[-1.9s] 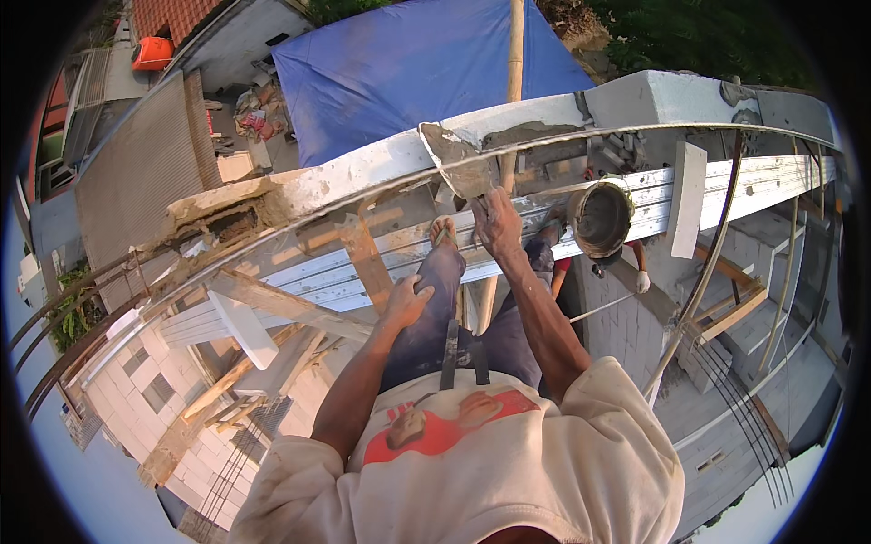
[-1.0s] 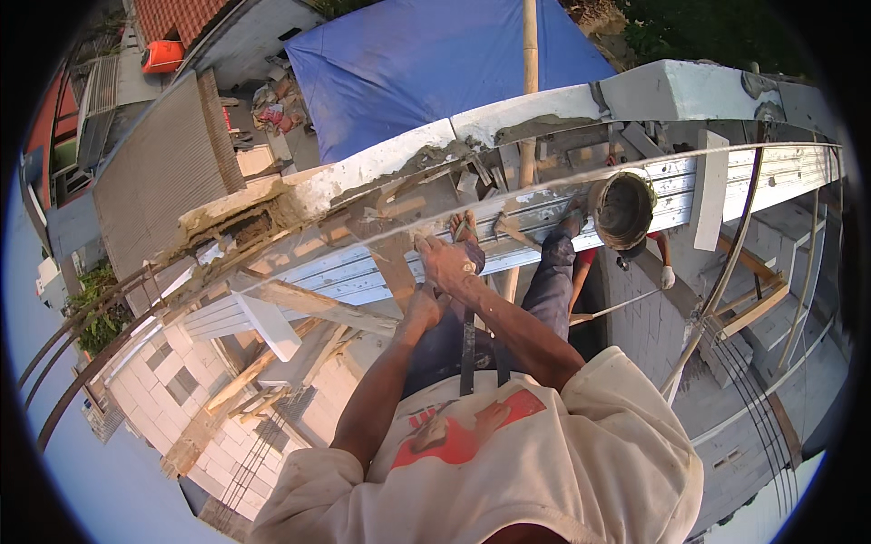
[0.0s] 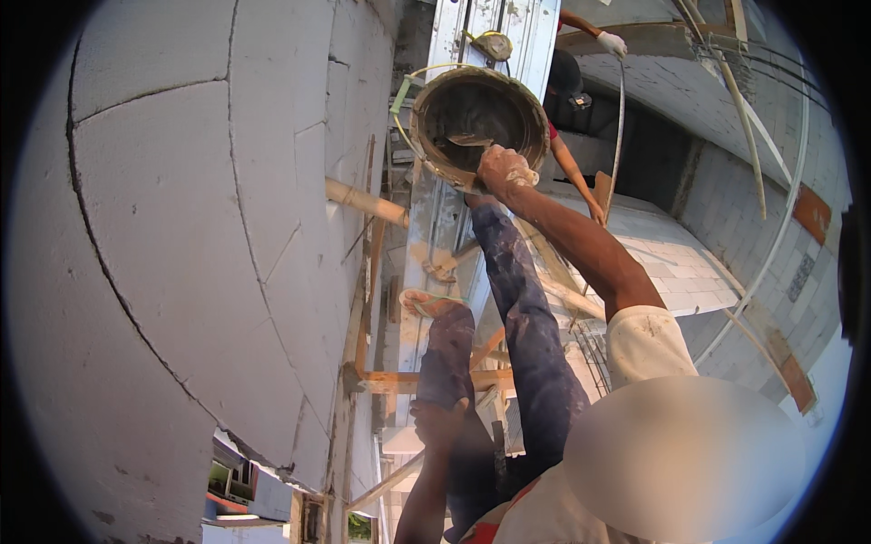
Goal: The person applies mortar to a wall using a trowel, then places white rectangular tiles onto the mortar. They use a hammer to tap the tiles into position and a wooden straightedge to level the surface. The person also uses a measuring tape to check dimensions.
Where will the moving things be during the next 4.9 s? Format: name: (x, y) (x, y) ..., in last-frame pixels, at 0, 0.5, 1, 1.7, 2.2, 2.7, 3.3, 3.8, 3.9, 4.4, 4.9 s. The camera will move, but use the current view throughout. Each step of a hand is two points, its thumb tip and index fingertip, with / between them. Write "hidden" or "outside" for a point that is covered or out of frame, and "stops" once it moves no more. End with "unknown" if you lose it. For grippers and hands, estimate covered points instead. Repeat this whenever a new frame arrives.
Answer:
steel trowel with wooden handle: (476, 143) (502, 168) (399, 400) (304, 469) (281, 444) (342, 439) (509, 259) (490, 133) (488, 122) (486, 156) (459, 275)
left hand: (466, 402)/(409, 404) (466, 398)/(411, 399) (441, 417)/(411, 401) (431, 431)/(439, 420) (444, 419)/(447, 409) (458, 453)/(457, 441) (415, 421)/(425, 415) (458, 397)/(416, 395) (462, 393)/(417, 401) (463, 395)/(415, 405) (438, 404)/(408, 396)
right hand: (488, 168)/(495, 163) (525, 192)/(526, 177) (440, 421)/(461, 402) (325, 468)/(316, 461) (318, 450)/(295, 441) (369, 427)/(340, 437) (527, 304)/(540, 289) (512, 161)/(517, 157) (507, 149)/(506, 137) (502, 181)/(506, 173) (500, 319)/(516, 299)

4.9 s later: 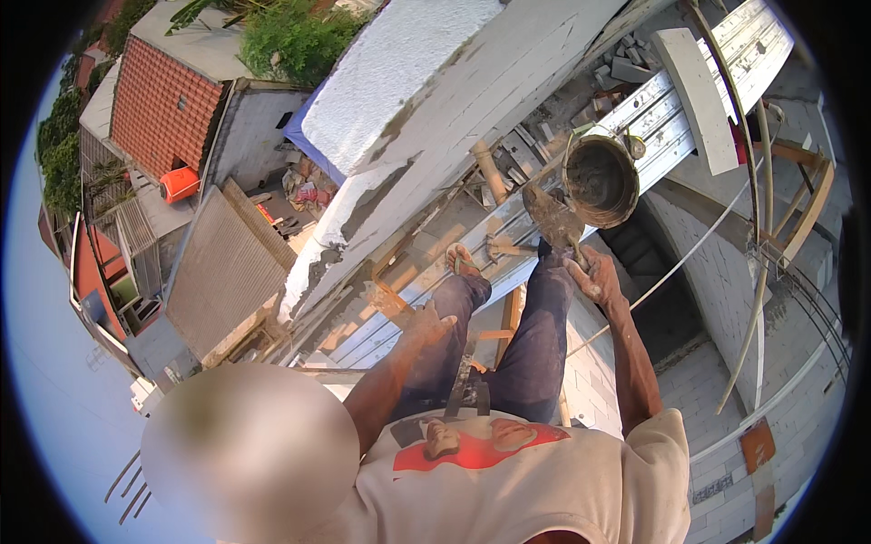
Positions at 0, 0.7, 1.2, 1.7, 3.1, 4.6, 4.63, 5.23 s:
steel trowel with wooden handle: (559, 226) (333, 258) (392, 166) (466, 259) (506, 240) (587, 194) stops
left hand: (452, 319)/(427, 302) (411, 332)/(410, 338) (409, 332)/(409, 331) (432, 319)/(419, 316) (458, 317)/(433, 297) (462, 328)/(422, 301) (462, 328)/(423, 301) (461, 318)/(422, 291)
right hand: (566, 264)/(576, 264) (375, 273)/(360, 254) (431, 206)/(435, 190) (481, 299)/(495, 286) (525, 298)/(526, 274) (594, 221)/(594, 220) (592, 223)/(591, 222) (589, 215)/(594, 217)

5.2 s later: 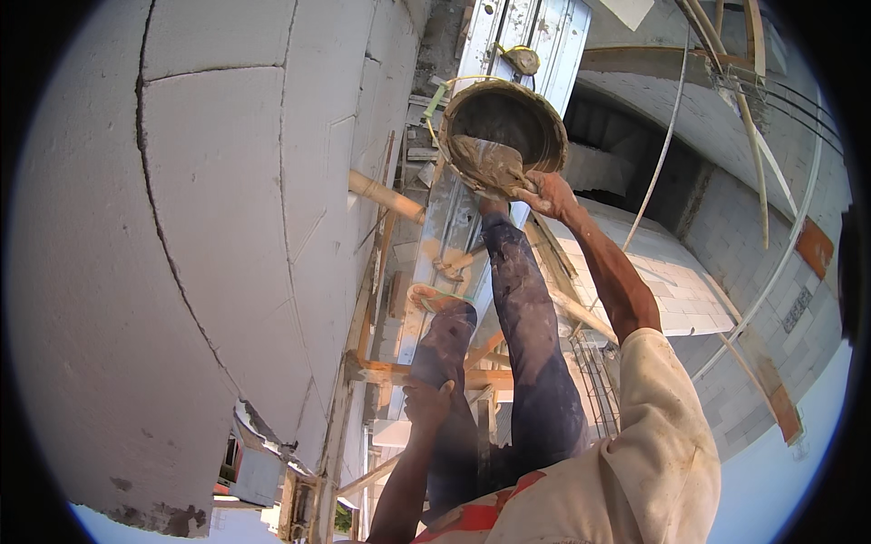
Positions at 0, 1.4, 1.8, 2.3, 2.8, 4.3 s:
steel trowel with wooden handle: (498, 169) (236, 374) (240, 443) (286, 397) (520, 237) (495, 170)
white rectangular concrete block: (629, 10) (629, 10) (629, 10) (629, 10) (629, 10) outside
left hand: (451, 384)/(401, 380) (449, 375)/(446, 371) (415, 414)/(423, 408) (408, 423)/(415, 420) (406, 411)/(412, 411) (391, 281)/(390, 280)
right hand: (517, 195)/(526, 189) (288, 453)/(311, 438) outside/(337, 539) (341, 502)/(383, 483) (527, 271)/(536, 261) (621, 22)/(621, 29)

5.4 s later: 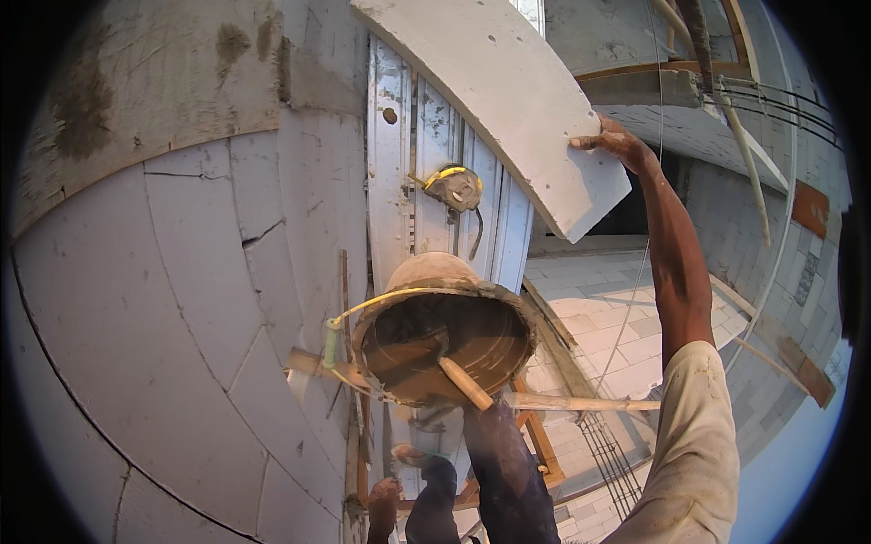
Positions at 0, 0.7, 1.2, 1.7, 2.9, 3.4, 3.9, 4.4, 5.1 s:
white rectangular concrete block: (501, 102) (457, 89) (496, 94) hidden outside outside outside outside outside
left hand: (390, 485)/(390, 480) (404, 508)/(407, 500) (387, 528)/(394, 524) outside/(411, 537) outside outside outside outside outside
right hand: (577, 146)/(580, 117) (550, 197)/(578, 153) (535, 176)/(551, 129) (675, 478)/(711, 430) outside outside outside outside outside

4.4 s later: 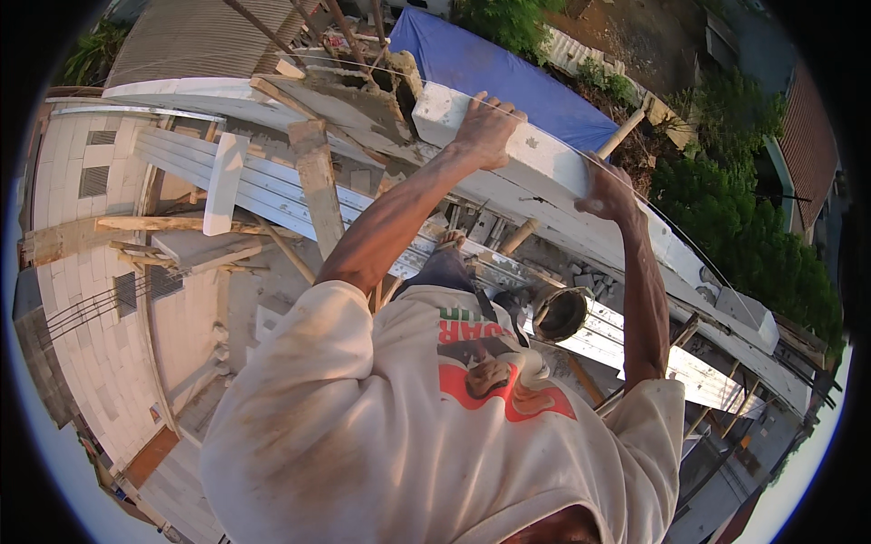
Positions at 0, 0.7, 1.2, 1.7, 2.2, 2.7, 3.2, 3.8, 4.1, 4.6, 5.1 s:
white rectangular concrete block: (524, 150) (532, 164) (538, 170) (536, 169) (567, 185) (578, 190) (605, 131) outside (590, 74) (577, 187) (568, 189)
claw hammer with wooden handle: (475, 273) (475, 273) (475, 273) (475, 273) (475, 273) (475, 273) (475, 273) (456, 268) (474, 246) (620, 325) (673, 252)
left hand: (498, 145)/(520, 121) (489, 155)/(515, 119) (493, 158)/(515, 121) (489, 158)/(514, 118) (505, 179)/(540, 122) (557, 199)/(593, 151) (566, 179)/(577, 122) (419, 21)/outside (514, 143)/(512, 82) (565, 200)/(590, 160) (572, 203)/(593, 161)
right hand: (584, 202)/(583, 155) (596, 208)/(589, 162) (609, 218)/(603, 172) (604, 216)/(603, 171) (525, 325)/(534, 324) (577, 357)/(570, 357) (483, 287)/(484, 289) (452, 274)/(458, 273) (471, 250)/(475, 251) (607, 339)/(629, 325) (664, 278)/(681, 252)

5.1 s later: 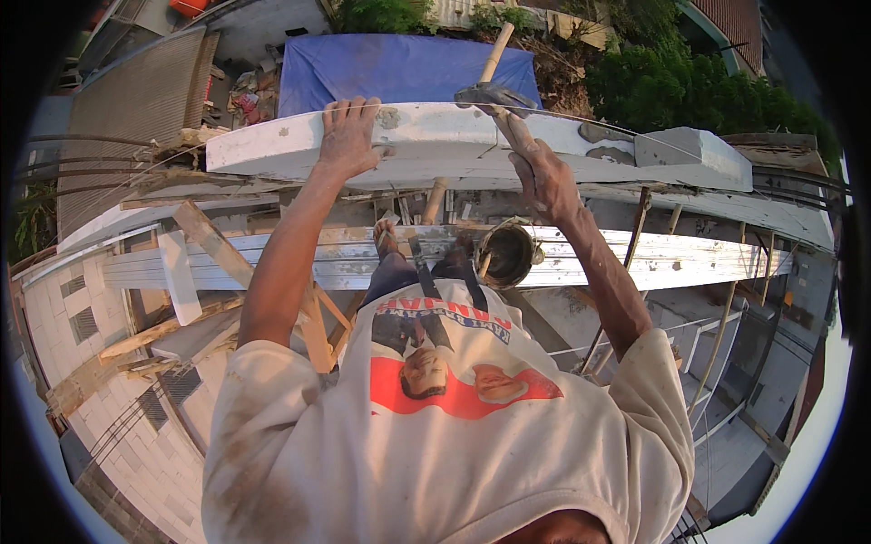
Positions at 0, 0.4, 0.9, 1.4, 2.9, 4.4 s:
white rectangular concrete block: (367, 139) (331, 137) (308, 143) (299, 151) (297, 149) (334, 137)
claw hammer with wooden handle: (512, 128) (481, 129) (398, 121) (341, 120) (326, 140) (472, 154)
left hand: (384, 148)/(376, 99) (388, 146)/(382, 99) (250, 152)/(219, 171) (242, 157)/(231, 166) (245, 166)/(233, 179) (338, 155)/(336, 116)
right hand: (518, 163)/(514, 121) (496, 160)/(480, 122) (411, 149)/(400, 108) (375, 140)/(335, 113) (361, 160)/(317, 135) (466, 197)/(478, 152)

